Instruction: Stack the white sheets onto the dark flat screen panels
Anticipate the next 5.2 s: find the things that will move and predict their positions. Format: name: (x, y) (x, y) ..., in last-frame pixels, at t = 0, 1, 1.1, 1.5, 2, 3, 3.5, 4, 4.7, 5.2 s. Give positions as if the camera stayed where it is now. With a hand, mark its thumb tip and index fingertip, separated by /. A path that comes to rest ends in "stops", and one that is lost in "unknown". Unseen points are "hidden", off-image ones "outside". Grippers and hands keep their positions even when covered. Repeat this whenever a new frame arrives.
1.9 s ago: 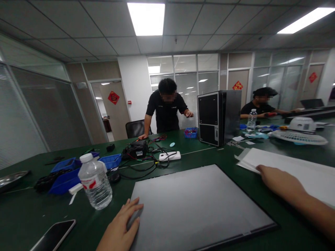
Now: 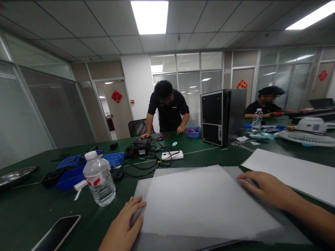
translucent white film sheet: (207, 201) (197, 204) (197, 204) (195, 204) (194, 205) (191, 208) stops
opaque white sheet: (297, 174) (297, 174) (297, 174) (297, 174) (297, 174) (297, 174) (299, 174) (282, 178) (260, 181) (245, 186)
left hand: (141, 216)/(146, 204) (142, 215)/(145, 204) (142, 215)/(145, 204) (141, 216)/(145, 204) (137, 221)/(146, 205) (141, 218)/(147, 204) stops
right hand: (240, 183)/(237, 180) (237, 191)/(229, 185) (237, 192)/(228, 185) (237, 188)/(230, 180) (237, 186)/(232, 182) (255, 176)/(256, 172) (259, 171)/(257, 174) (242, 180)/(238, 177) (242, 183)/(239, 180) (244, 180)/(241, 178)

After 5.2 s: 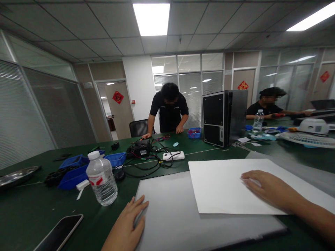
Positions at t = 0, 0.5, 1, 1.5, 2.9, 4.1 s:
opaque white sheet: (246, 187) (231, 191) (222, 195) (212, 199) (196, 205) (196, 204)
left hand: (142, 217)/(148, 203) (142, 218)/(147, 203) (142, 217)/(147, 203) (142, 218)/(148, 203) (142, 216)/(147, 203) outside/(161, 216)
right hand: (245, 181)/(242, 179) (234, 187)/(231, 185) (238, 187)/(234, 185) (251, 179)/(249, 179) (237, 186)/(234, 184) (238, 185)/(235, 184)

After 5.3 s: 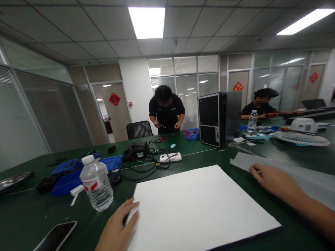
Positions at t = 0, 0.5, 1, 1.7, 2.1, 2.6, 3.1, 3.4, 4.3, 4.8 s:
translucent grayish film sheet: (291, 179) (258, 188) (244, 194) (232, 200) (209, 205) (209, 206) (199, 209) (195, 209) (192, 208) (192, 207)
right hand: (252, 169)/(252, 171) (230, 195)/(224, 195) unknown

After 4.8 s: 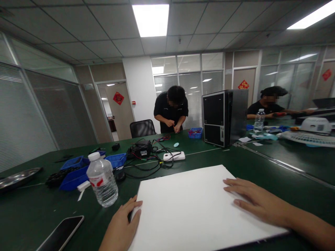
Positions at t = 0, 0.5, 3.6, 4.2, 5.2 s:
opaque white sheet: (198, 206) (198, 206) (213, 201) (207, 195) (195, 186)
translucent grayish film sheet: (198, 206) (198, 206) (213, 201) (207, 195) (195, 186)
dark flat screen panel: hidden hidden (213, 204) (208, 200) (195, 192)
left hand: (139, 210)/(142, 204) (140, 211)/(142, 204) (141, 213)/(144, 199) (131, 198)/(141, 198) (138, 213)/(149, 202)
right hand: (237, 204)/(226, 189) (237, 206)/(225, 188) (254, 181)/(249, 173) (259, 175)/(255, 174) (247, 189)/(256, 170)

